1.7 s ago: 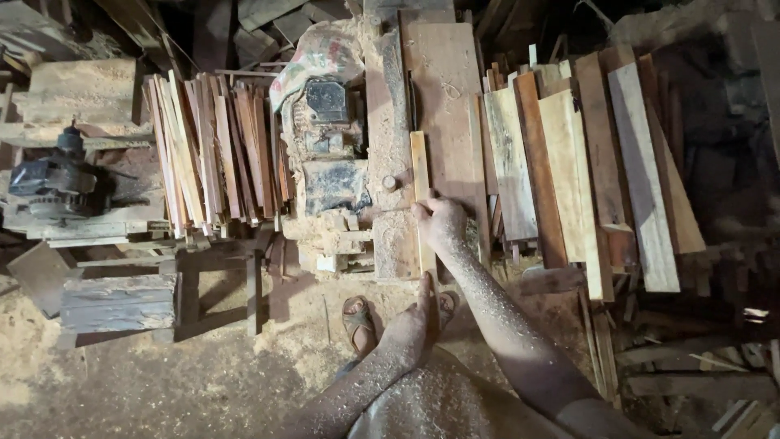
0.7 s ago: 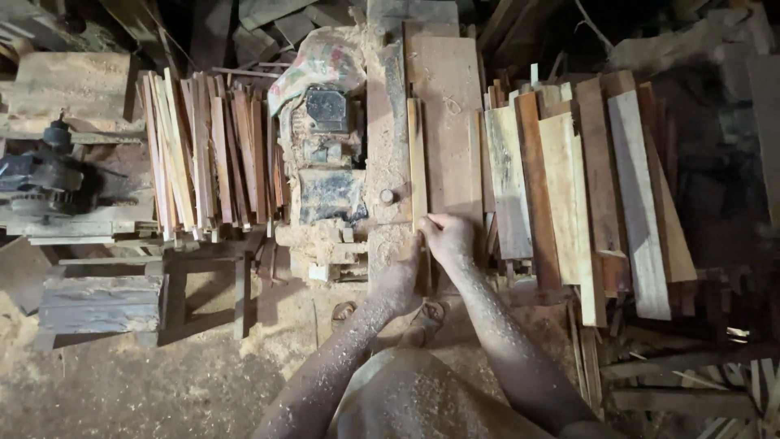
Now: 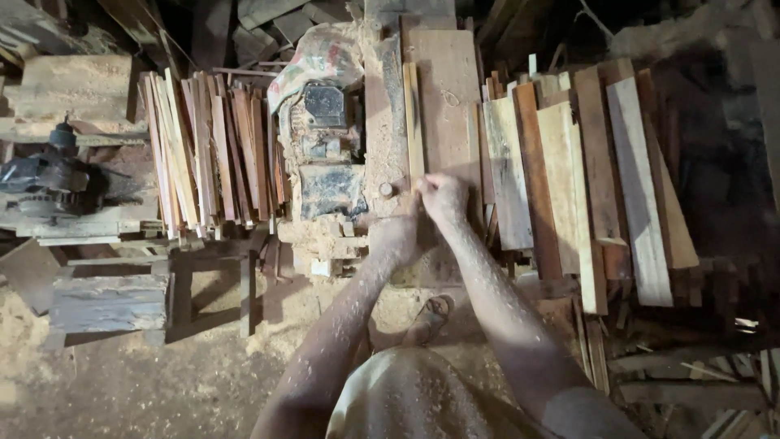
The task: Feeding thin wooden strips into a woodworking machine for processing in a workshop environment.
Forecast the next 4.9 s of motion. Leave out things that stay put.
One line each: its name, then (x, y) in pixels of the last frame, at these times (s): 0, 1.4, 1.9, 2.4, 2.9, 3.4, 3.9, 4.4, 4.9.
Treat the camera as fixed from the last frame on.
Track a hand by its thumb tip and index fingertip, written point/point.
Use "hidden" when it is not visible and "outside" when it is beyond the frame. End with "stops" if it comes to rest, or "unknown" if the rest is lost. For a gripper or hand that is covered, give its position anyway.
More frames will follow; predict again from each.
pale wooden strip: (414, 137) (415, 226) (414, 207) (414, 175) (412, 150) (413, 136) (415, 211) (422, 240) (425, 225)
thin brown wooden strip: (474, 171) (474, 171) (474, 171) (474, 171) (474, 171) (474, 171) (474, 171) (474, 171) (440, 212)
left hand: (417, 248)/(415, 218) (418, 325)/(418, 304) (427, 319)/(422, 280) (416, 296)/(420, 249) (412, 261)/(417, 229) (417, 241)/(413, 209) (436, 311)/(420, 286) (445, 337)/(437, 327) (434, 328)/(435, 311)
right hand: (414, 188)/(420, 185) (415, 212)/(423, 205) (409, 197)/(416, 190) (410, 218)/(420, 211) (414, 192)/(421, 189) (415, 173)/(420, 172) (418, 257)/(426, 254) (452, 273)/(458, 272) (439, 297)/(452, 276)

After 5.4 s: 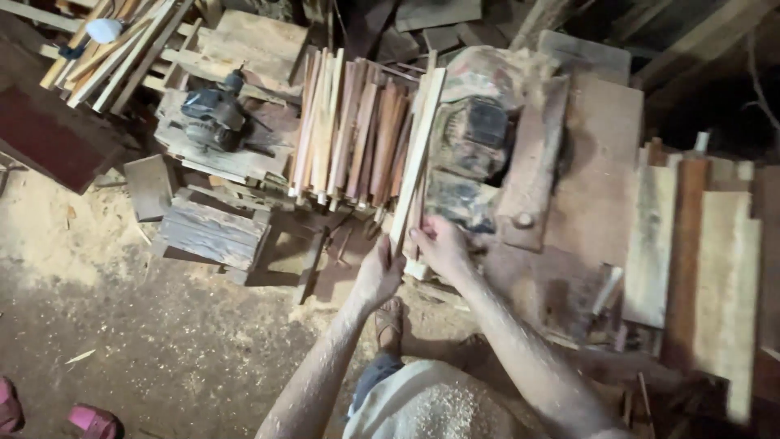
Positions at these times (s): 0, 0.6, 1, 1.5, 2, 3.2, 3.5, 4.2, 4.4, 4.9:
pale wooden strip: (417, 161) (374, 131) (383, 143) stops
thin brown wooden strip: (422, 165) (366, 147) hidden hidden hidden hidden hidden hidden hidden hidden
reddish-brown plank with pale edge: (743, 305) (743, 305) (743, 305) (743, 305) (711, 319) (540, 286) (544, 280) (547, 242) (554, 232) (557, 202)
left hand: (401, 258)/(396, 249) (366, 217)/(358, 201) (424, 249)/(420, 224) (649, 330)/(641, 303) (707, 396)/(683, 383) (520, 344)/(509, 325) (531, 361)/(518, 312) (519, 325)/(527, 280) (522, 318)/(528, 271) (534, 285)/(537, 245)
right hand: (408, 230)/(417, 223) (362, 200)/(366, 197) (423, 229)/(426, 211) (670, 297)/(694, 288) (716, 285)/(742, 278) (546, 268)/(552, 260) (545, 253)/(547, 249) (546, 222)/(553, 218) (548, 225)/(554, 221) (550, 211)/(556, 207)

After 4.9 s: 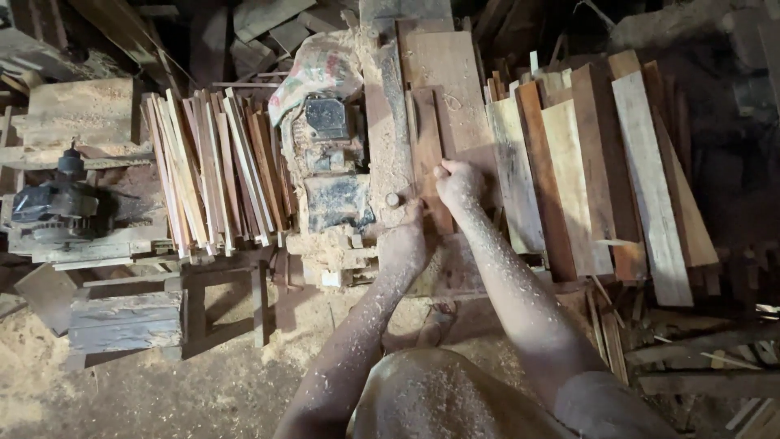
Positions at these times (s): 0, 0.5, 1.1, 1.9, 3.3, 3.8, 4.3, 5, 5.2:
reddish-brown plank with pale edge: (429, 161) (434, 212) (465, 209) (435, 220) (450, 232) (477, 220) (430, 228) (430, 189) (425, 167)
thin wooden offcut: hidden hidden hidden hidden (430, 227) (488, 175) (490, 187) stops
left hand: (436, 247)/(426, 209) (451, 270)/(432, 263) (441, 286)/(435, 263) (440, 293)/(434, 255) (451, 291)/(443, 273) (478, 267)/(480, 272) (454, 306)/(430, 276) (436, 276)/(429, 232) (433, 250)/(432, 209)
right hand: (436, 168)/(442, 162) (439, 222)/(444, 216) (468, 213)/(467, 201) (432, 202)/(442, 197) (455, 237)/(470, 226) (481, 224)/(487, 211) (433, 209)/(436, 202) (428, 178)/(433, 171) (433, 195)/(439, 187)

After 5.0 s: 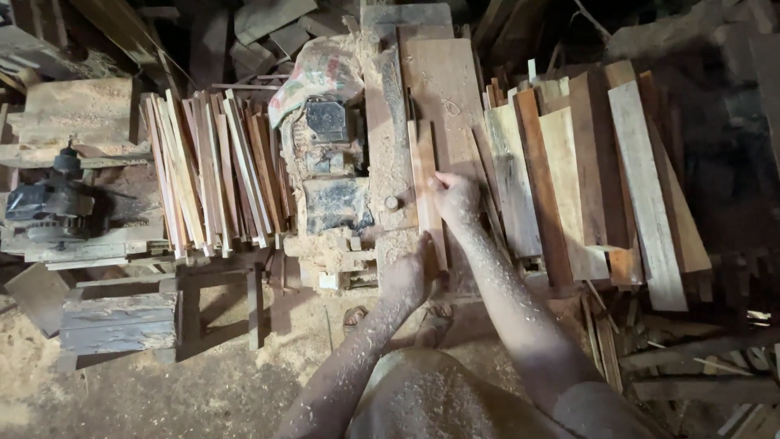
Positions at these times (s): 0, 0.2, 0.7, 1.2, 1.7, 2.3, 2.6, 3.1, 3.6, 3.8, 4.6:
reddish-brown plank with pale edge: (428, 195) (424, 174) (424, 170) (451, 255) (434, 238) (428, 218) (425, 191) (425, 199) (505, 212) (510, 209) (427, 236)
narrow pale pinkish strip: hidden hidden hidden hidden hidden hidden hidden (412, 193) (477, 196) (492, 187) (504, 188)
left hand: (433, 282)/(427, 237) (431, 255)/(430, 215) (422, 242)/(419, 215) (427, 274)/(432, 279) (450, 313)/(439, 295) (431, 304)/(435, 257) (434, 271)/(431, 226) (443, 278)/(424, 246) (494, 259)/(486, 247) (503, 244)/(501, 233) (442, 320)/(423, 281)
right hand: (425, 184)/(431, 178) (431, 201)/(437, 193) (428, 199)/(433, 192) (461, 244)/(461, 227) (431, 219)/(437, 212) (425, 199)/(432, 194) (428, 203)/(436, 198) (429, 221)/(442, 220) (504, 221)/(518, 208) (512, 213)/(519, 205) (422, 215)/(427, 208)

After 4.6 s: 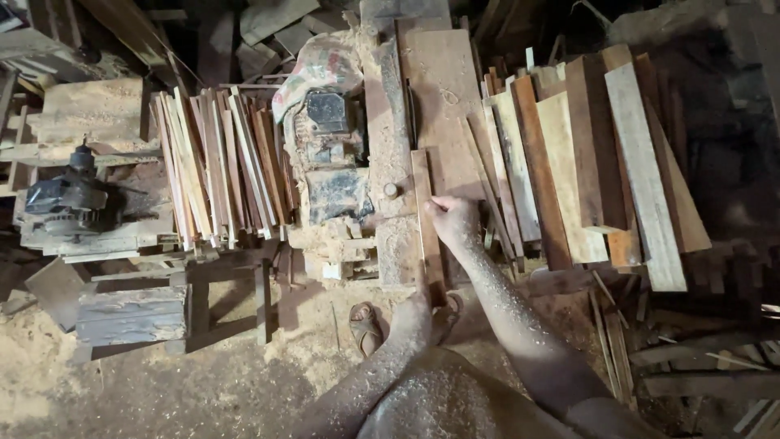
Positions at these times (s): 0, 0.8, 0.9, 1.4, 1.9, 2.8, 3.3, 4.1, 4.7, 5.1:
reddish-brown plank with pale edge: (427, 226) (419, 163) (417, 155) (425, 208) (451, 179) (423, 213) (420, 176) (443, 228) (491, 202) (433, 230)
narrow pale wooden strip: hidden hidden hidden hidden hidden hidden hidden (434, 221) (494, 171) (492, 182)
left hand: (443, 309)/(424, 270) (420, 240)/(424, 203) (422, 231)/(425, 193) (444, 261)/(430, 253) (435, 260)/(425, 237) (442, 299)/(436, 256) (427, 261)/(430, 216) (456, 287)/(446, 277) (498, 256)/(499, 242) (464, 305)/(455, 294)
right hand: (421, 205)/(427, 198) (425, 196)/(430, 192) (422, 186)/(428, 183) (437, 243)/(438, 241) (448, 196)/(450, 184) (418, 196)/(425, 189) (419, 191)/(424, 184) (448, 250)/(454, 250) (484, 224)/(496, 216) (429, 228)/(438, 216)

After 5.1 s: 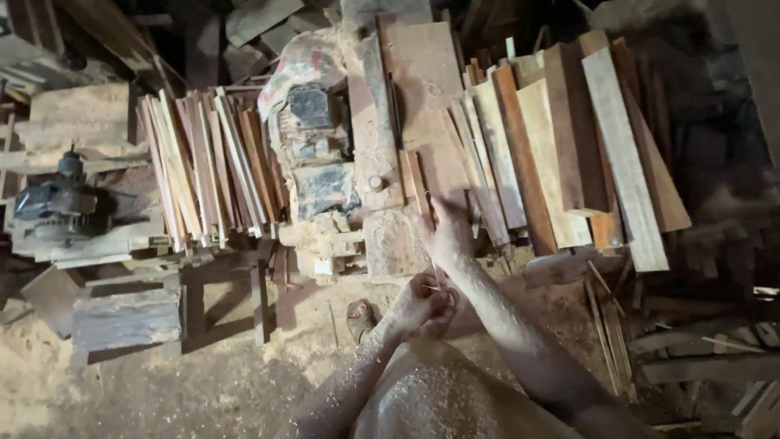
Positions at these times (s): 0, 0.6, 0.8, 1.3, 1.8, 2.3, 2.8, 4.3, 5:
reddish-brown plank with pale edge: (422, 219) (412, 202) (411, 191) (403, 151) (408, 186) (445, 199) (415, 217) (405, 128) (440, 208)
left hand: (454, 292)/(446, 282) (428, 294)/(425, 283) (417, 276)/(415, 270) (410, 232)/(411, 226) (432, 256)/(412, 235) (420, 266)/(411, 240) (442, 311)/(420, 278) (415, 202)/(413, 176) (451, 257)/(446, 255)
right hand: (417, 218)/(426, 206) (402, 184)/(406, 178) (400, 177)/(404, 169) (408, 182)/(413, 178) (419, 228)/(416, 218) (433, 218)/(436, 207) (403, 204)/(409, 200) (406, 160)/(415, 159) (476, 239)/(481, 234)

